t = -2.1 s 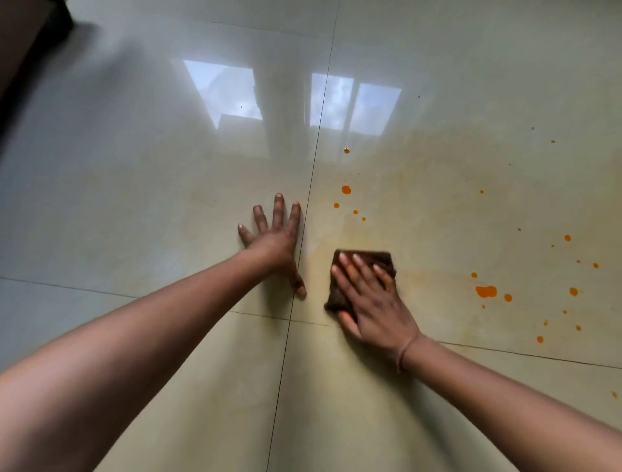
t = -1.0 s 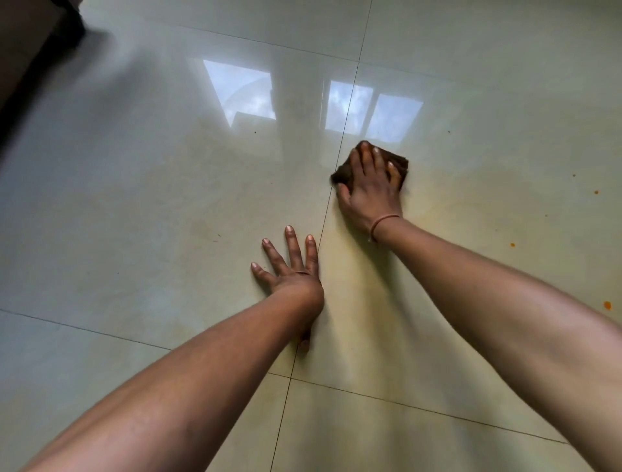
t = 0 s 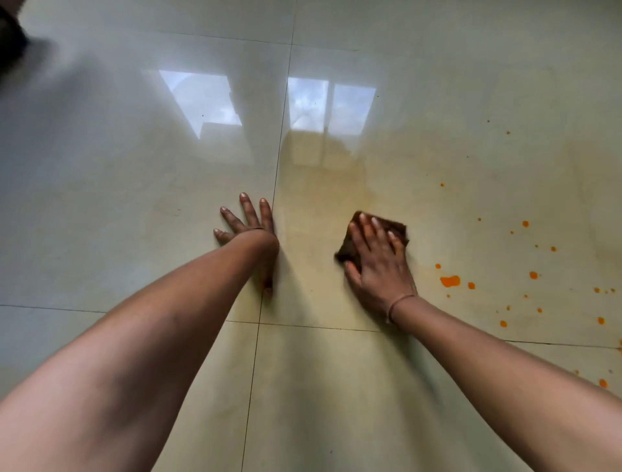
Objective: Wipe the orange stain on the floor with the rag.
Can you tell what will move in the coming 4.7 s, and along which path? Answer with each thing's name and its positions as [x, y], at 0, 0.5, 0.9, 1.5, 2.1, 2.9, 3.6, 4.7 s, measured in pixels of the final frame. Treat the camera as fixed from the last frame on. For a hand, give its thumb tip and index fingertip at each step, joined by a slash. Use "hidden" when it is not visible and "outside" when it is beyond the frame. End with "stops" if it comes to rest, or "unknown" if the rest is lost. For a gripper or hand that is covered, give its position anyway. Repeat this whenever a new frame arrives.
dark brown rag: [372, 241] [403, 265] [475, 326] [469, 291] [407, 312] [347, 287] [345, 217] [310, 216]
left hand: [266, 266]/[260, 201] [274, 301]/[323, 223] [396, 346]/[399, 247] [387, 328]/[400, 241] [351, 287]/[371, 214] [283, 240]/[281, 202] [262, 229]/[257, 205] [233, 221]/[233, 196]
right hand: [348, 265]/[354, 227] [387, 295]/[379, 254] [452, 363]/[446, 311] [443, 308]/[442, 273] [388, 319]/[388, 279] [335, 309]/[325, 270] [337, 226]/[326, 195] [296, 229]/[291, 195]

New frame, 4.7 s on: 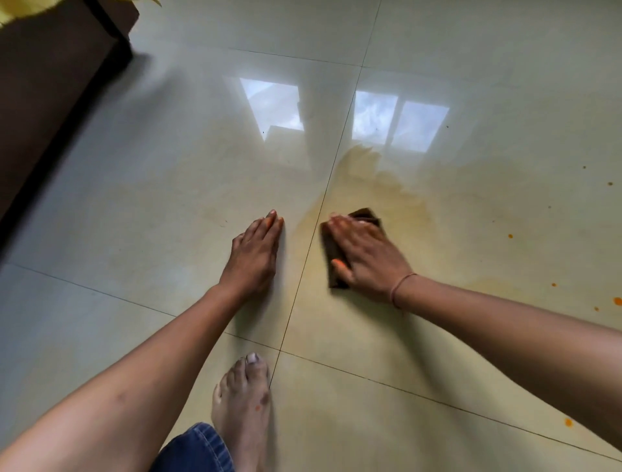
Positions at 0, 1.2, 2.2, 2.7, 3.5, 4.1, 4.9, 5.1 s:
dark brown rag: [351, 247] [508, 244] [567, 284] [577, 364] outside outside outside outside
left hand: [273, 241]/[277, 215] [430, 258]/[423, 226] [451, 264]/[442, 224] [515, 316]/[511, 271] [553, 341]/[552, 295] [577, 365]/[574, 313] outside outside
right hand: [334, 259]/[335, 222] [484, 243]/[505, 213] [539, 280]/[574, 256] [542, 363]/[564, 322] [599, 371]/outside [593, 438]/outside outside outside

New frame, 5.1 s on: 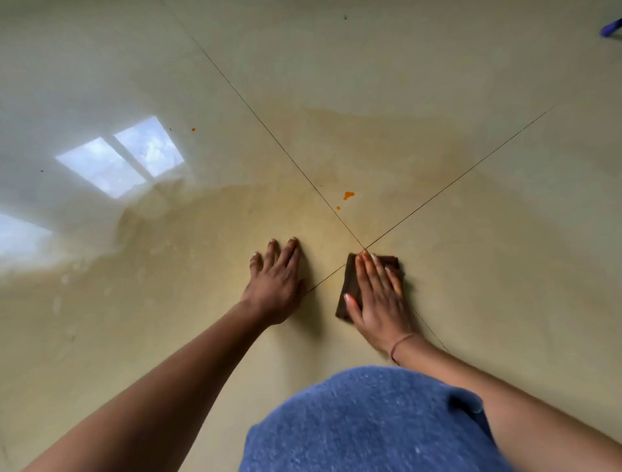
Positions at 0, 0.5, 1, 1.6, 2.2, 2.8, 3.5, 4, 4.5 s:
dark brown rag: [368, 286] [359, 218] [305, 206] [236, 175] [168, 159] [224, 200] [407, 266] [497, 301] [527, 313]
left hand: [306, 279]/[296, 242] [286, 236]/[279, 204] [255, 208]/[255, 183] [137, 169]/[141, 144] [128, 164]/[133, 144] [128, 160]/[129, 135] [379, 239]/[384, 209] [396, 263]/[397, 214] [467, 308]/[466, 244]
right hand: [348, 294]/[362, 258] [338, 220]/[358, 195] [285, 209]/[303, 182] [211, 184]/[225, 152] [149, 170]/[159, 140] [202, 205]/[223, 175] [387, 271]/[399, 238] [477, 298]/[497, 277] [508, 305]/[536, 292]

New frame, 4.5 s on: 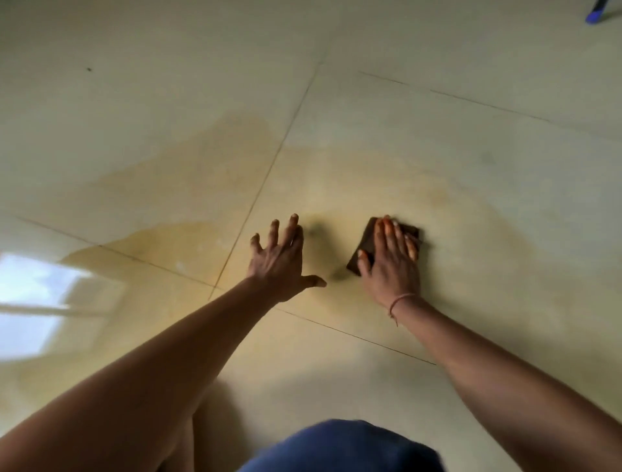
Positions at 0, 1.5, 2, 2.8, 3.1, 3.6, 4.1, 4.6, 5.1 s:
dark brown rag: [384, 248] [277, 220] [237, 250] [120, 261] [90, 334] [7, 356] outside outside outside
left hand: [327, 281]/[299, 223] [180, 295]/[155, 259] [109, 338]/[84, 306] [14, 345]/[0, 311] outside outside outside outside outside
right hand: [364, 252]/[383, 224] [253, 231]/[272, 202] [216, 264]/[232, 227] [92, 276]/[108, 235] [73, 362]/[72, 312] outside outside outside outside

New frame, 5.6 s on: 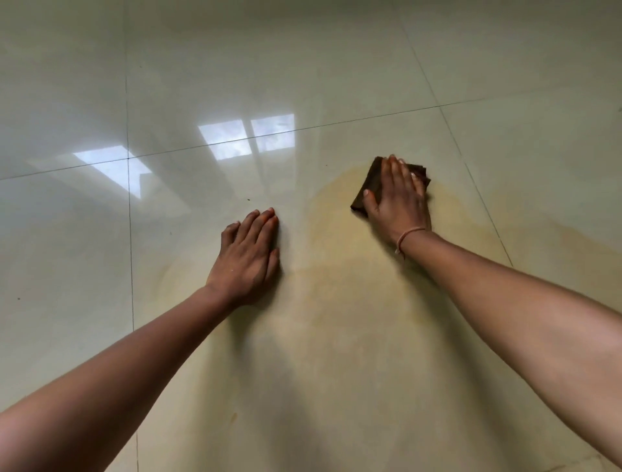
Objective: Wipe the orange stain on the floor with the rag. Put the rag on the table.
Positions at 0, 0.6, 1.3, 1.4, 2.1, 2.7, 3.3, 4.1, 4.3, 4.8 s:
dark brown rag: [390, 187] [477, 217] [363, 250] [383, 253] [286, 192] [304, 269] [434, 241] outside hidden hidden
left hand: [275, 246]/[270, 218] [361, 231]/[352, 194] [269, 225]/[257, 195] [249, 229]/[234, 199] [231, 233]/[229, 205] [232, 231]/[229, 203] [318, 242]/[292, 204] outside/[575, 374] unknown
right hand: [368, 192]/[390, 162] [453, 213]/[488, 192] [338, 262]/[353, 224] [361, 263]/[375, 223] [262, 203]/[278, 166] [291, 287]/[287, 239] [399, 247]/[433, 215] outside unknown

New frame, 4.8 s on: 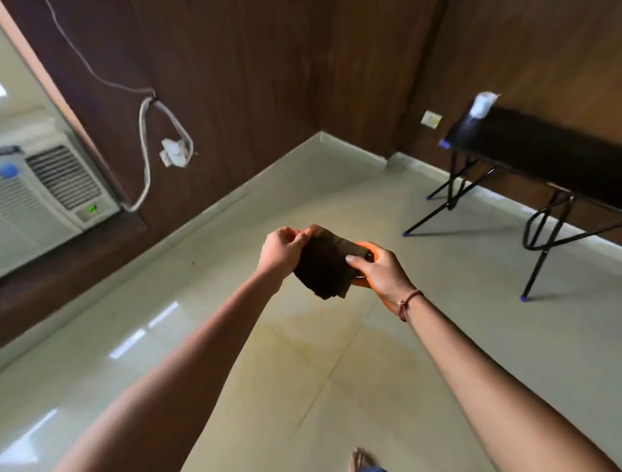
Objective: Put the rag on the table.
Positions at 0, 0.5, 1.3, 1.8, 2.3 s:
dark brown rag: [328, 263] [471, 176] [562, 130] [602, 159] outside
left hand: [311, 226]/[307, 241] [476, 131]/[465, 149] [555, 118]/[557, 114] [595, 150]/[594, 148] outside/[619, 182]
right hand: [347, 259]/[345, 250] [496, 169]/[487, 164] [580, 129]/[585, 128] [613, 163]/[621, 159] outside

